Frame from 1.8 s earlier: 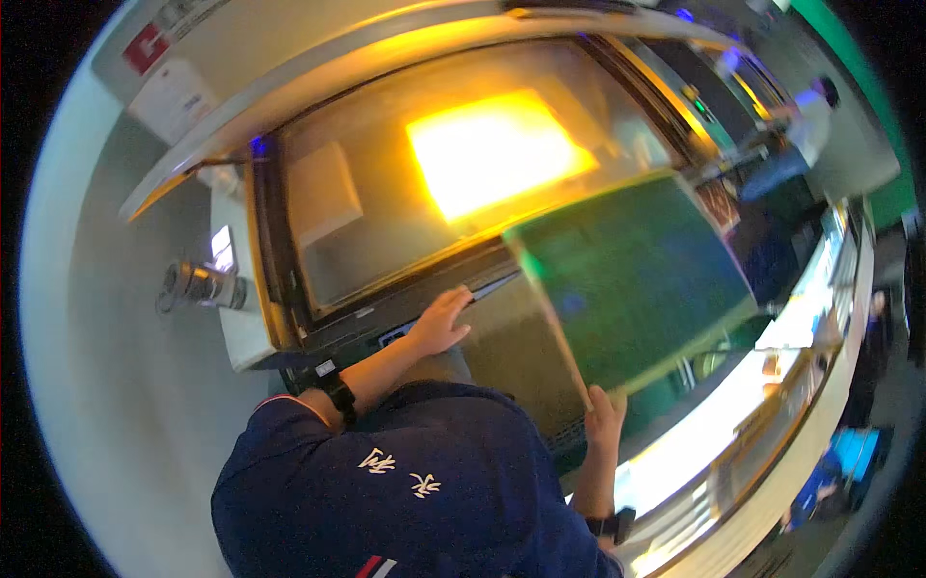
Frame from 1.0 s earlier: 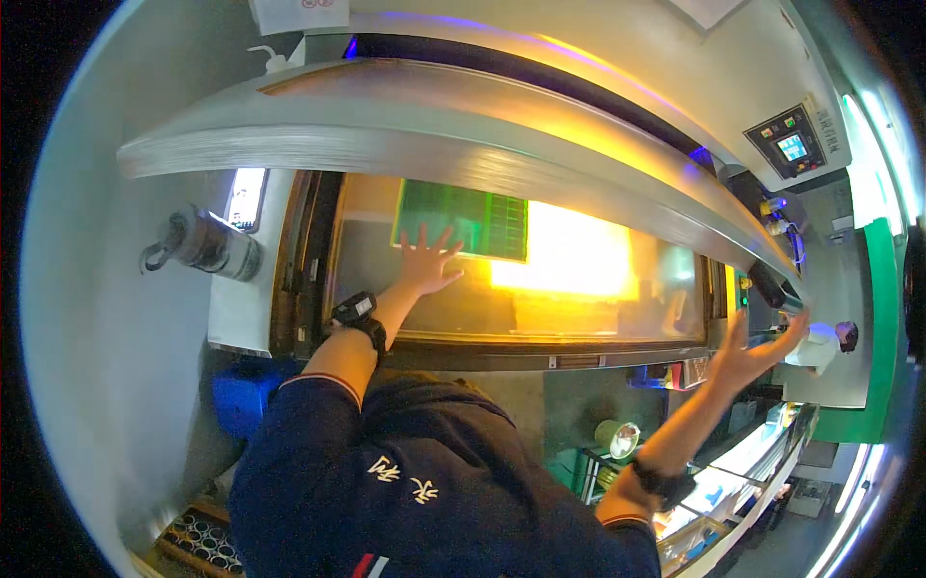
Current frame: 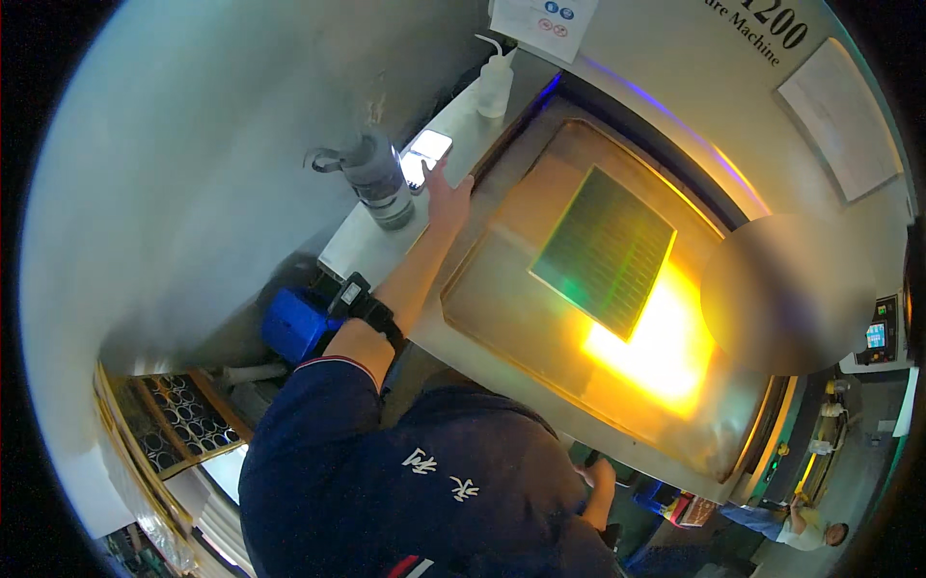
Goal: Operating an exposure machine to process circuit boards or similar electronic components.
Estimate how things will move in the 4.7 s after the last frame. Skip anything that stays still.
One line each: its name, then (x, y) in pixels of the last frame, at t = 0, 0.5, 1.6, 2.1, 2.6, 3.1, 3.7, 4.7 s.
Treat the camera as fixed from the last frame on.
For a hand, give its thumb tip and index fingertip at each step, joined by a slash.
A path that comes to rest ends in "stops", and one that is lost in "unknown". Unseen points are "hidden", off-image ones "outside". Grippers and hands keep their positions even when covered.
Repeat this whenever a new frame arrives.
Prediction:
yellow squeegee: hidden hidden hidden (606, 488) (581, 454) (600, 273) (632, 193) (630, 264)
left hand: (470, 180)/(444, 164) (569, 275)/(566, 241) (592, 379)/(607, 347) (590, 398)/(598, 360) (529, 454)/(560, 419) (551, 253)/(572, 241) (590, 168)/(612, 161) (585, 237)/(609, 231)
right hand: (573, 467)/(597, 464) (571, 473)/(589, 475) (596, 462)/(604, 456) (605, 513)/(609, 499) (634, 481)/(630, 468) (644, 302)/(645, 290) (666, 229)/(662, 209) (667, 300)/(661, 277)

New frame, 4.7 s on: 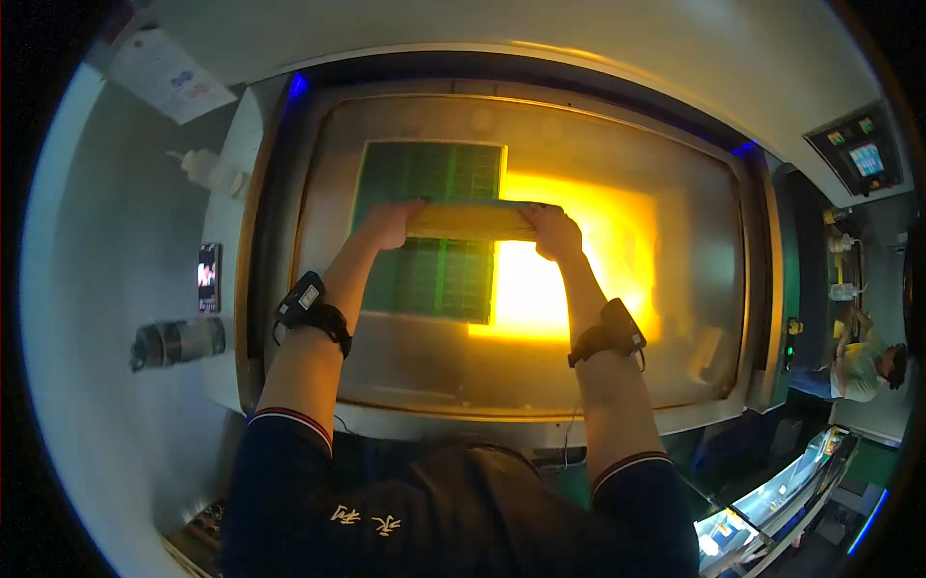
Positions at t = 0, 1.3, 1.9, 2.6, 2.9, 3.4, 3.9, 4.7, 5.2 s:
yellow squeegee: (470, 221) (487, 373) (521, 369) (417, 285) (447, 145) (480, 375) (503, 373) (553, 362) (553, 362)
metal-framed clear lid with handle: hidden hidden hidden hidden hidden hidden hidden (565, 153) (518, 207)
left hand: (398, 228)/(425, 201) (424, 425)/(444, 393) (475, 426)/(490, 389) (355, 311)/(365, 286) (402, 195)/(400, 173) (399, 385)/(414, 363) (459, 424)/(456, 385) (433, 495)/(417, 482) (376, 487)/(365, 471)
right hand: (545, 234)/(525, 209) (645, 376)/(657, 346) (767, 367)/(792, 365) (622, 478)/(648, 469) (583, 484)/(615, 472) (539, 422)/(547, 378) (571, 378)/(558, 369) (576, 345)/(582, 320) (560, 365)/(577, 341)

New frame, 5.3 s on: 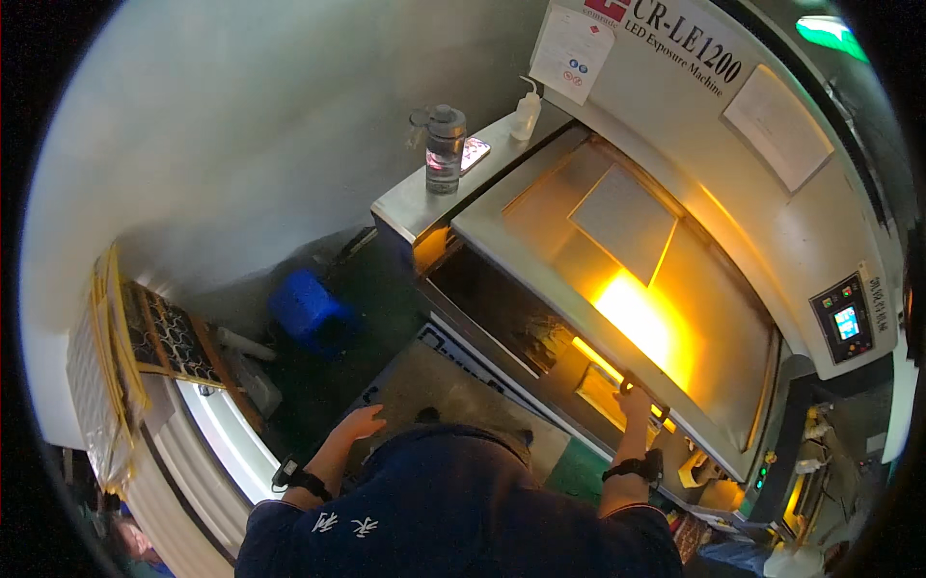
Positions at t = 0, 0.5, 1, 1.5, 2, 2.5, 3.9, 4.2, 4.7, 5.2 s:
green circuit board: hidden hidden hidden hidden hidden outside outside (634, 381) (598, 246) (593, 262)
gray board with yellow edges: (625, 223) (625, 223) (623, 236) (622, 246) (647, 236) (640, 456) hidden hidden hidden hidden
metal-framed clear lid with handle: (634, 289) (634, 291) (672, 252) (723, 227) (710, 194) (710, 194) (710, 194) (710, 194) (710, 194) (707, 261)
left hand: (387, 422)/(382, 405) (413, 378)/(412, 362) (562, 262)/(538, 231) (529, 250)/(510, 214) (539, 256)/(541, 248) (539, 328)/(556, 337) (483, 408)/(502, 406) (533, 304)/(548, 279) (555, 299)/(563, 274) (573, 292)/(583, 260)
right hand: (614, 395)/(628, 392) (648, 436)/(670, 442) (746, 361)/(768, 358) (797, 310)/(826, 303) (648, 375)/(675, 379) (525, 485)/(522, 471) outside (566, 438)/(576, 434) (673, 349)/(710, 347) (772, 337)/(792, 342)

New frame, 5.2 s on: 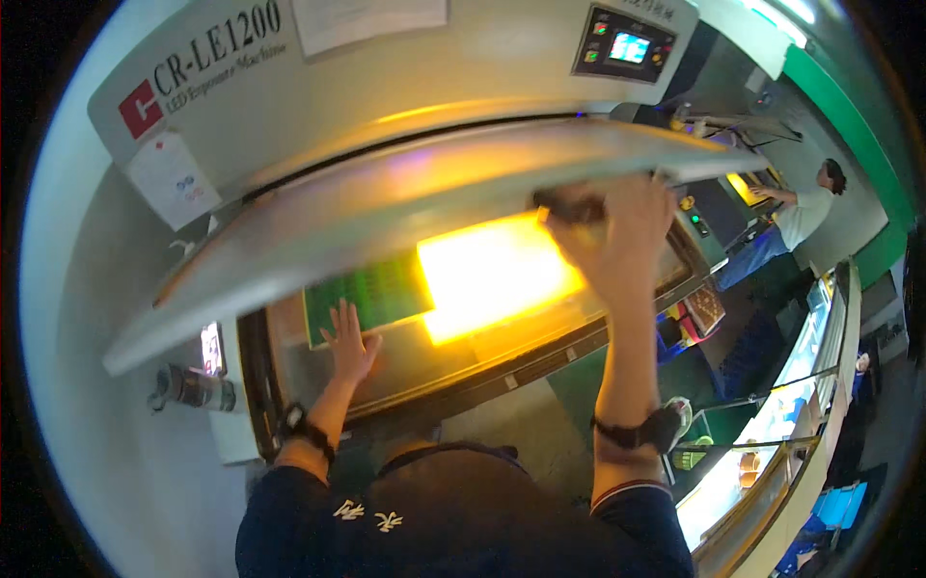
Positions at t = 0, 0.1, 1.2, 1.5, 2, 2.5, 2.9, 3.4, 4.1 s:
green circuit board: (368, 296) (367, 294) (364, 270) stops
yellow squeegee: hidden hidden hidden hidden hidden hidden hidden (624, 431) (424, 376)
metal-framed clear lid with handle: (427, 202) (448, 226) (466, 270) (444, 269) (442, 280) stops
left hand: (382, 337)/(359, 307) (412, 364)/(399, 331) (420, 348)/(404, 312) (421, 346)/(405, 312) (499, 379)/(481, 350) (496, 384)/(482, 354) (501, 383)/(487, 350) (509, 382)/(497, 352) (379, 404)/(377, 371)
right hand: (558, 218)/(588, 195) (557, 280)/(582, 262) (522, 423)/(539, 415) (526, 417)/(541, 411) (564, 422)/(554, 415) (556, 356)/(557, 345) (556, 375)/(560, 364) (611, 482)/(616, 471) (493, 358)/(465, 349)

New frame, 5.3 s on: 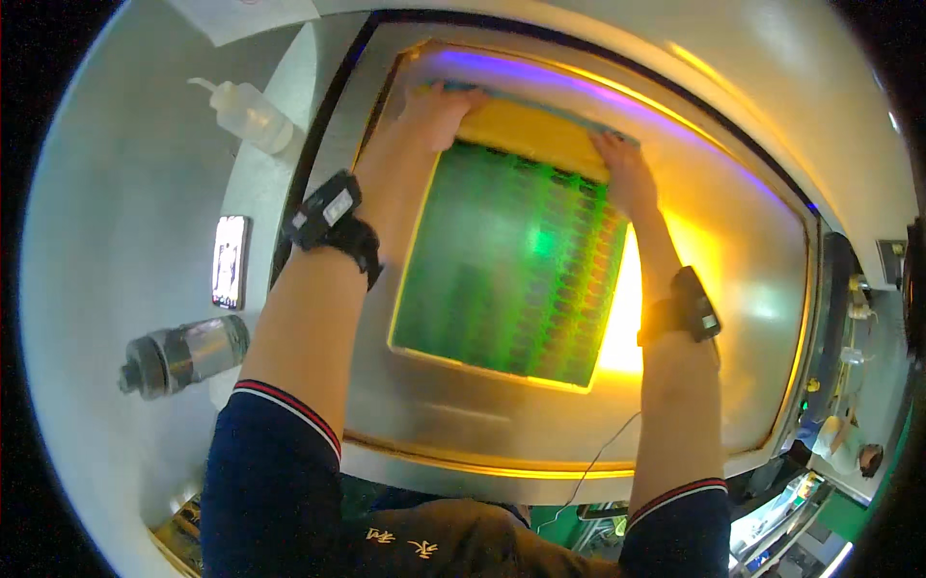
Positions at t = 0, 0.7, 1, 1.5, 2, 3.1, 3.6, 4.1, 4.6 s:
yellow squeegee: (535, 134) (511, 414) (581, 225) (596, 111) (531, 426) hidden hidden hidden hidden
left hand: (454, 119)/(486, 95) (439, 426)/(463, 389) (496, 221)/(534, 189) (526, 94)/(552, 79) (463, 417)/(494, 376) (532, 415)/(536, 394) (459, 533)/(440, 520) (451, 490)/(434, 475) (297, 306)/(269, 286)
right hand: (618, 172)/(598, 138) (590, 447)/(585, 425) (660, 268)/(642, 230) (657, 150)/(642, 114) (618, 426)/(601, 406) (680, 522)/(685, 507) (776, 403)/(789, 402) (775, 383)/(781, 376) (586, 474)/(601, 451)

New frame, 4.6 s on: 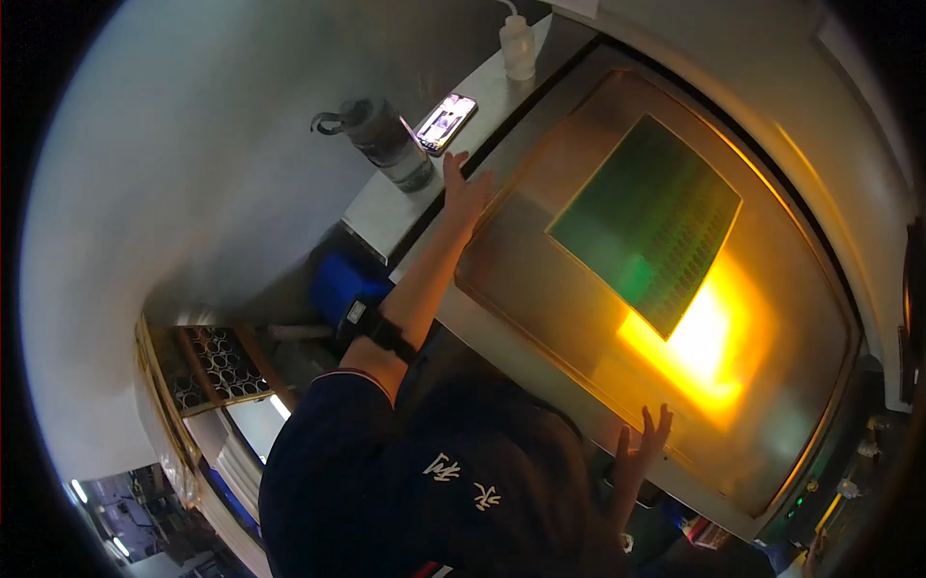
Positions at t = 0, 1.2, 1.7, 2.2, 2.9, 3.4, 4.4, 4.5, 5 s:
green circuit board: hidden hidden hidden (683, 162) (683, 162) (674, 201) (648, 286) (642, 300) (614, 320)
metal-framed clear lid with handle: hidden hidden hidden (679, 255) (647, 268) (626, 220) (642, 130) (682, 153) (682, 153)
left hand: (490, 170)/(465, 153) (497, 162)/(475, 134) (539, 215)/(532, 186) (464, 374)/(463, 352) (470, 373)/(490, 335) (472, 316)/(542, 206) (531, 267)/(602, 137) (574, 282)/(623, 221) (512, 344)/(537, 328)
right hand: (628, 426)/(648, 408) (574, 384)/(591, 361) (612, 396)/(624, 372) (686, 340)/(718, 328) (635, 463)/(655, 464) (602, 377)/(638, 362) (644, 384)/(643, 400) (646, 386)/(645, 403) (592, 406)/(587, 416)

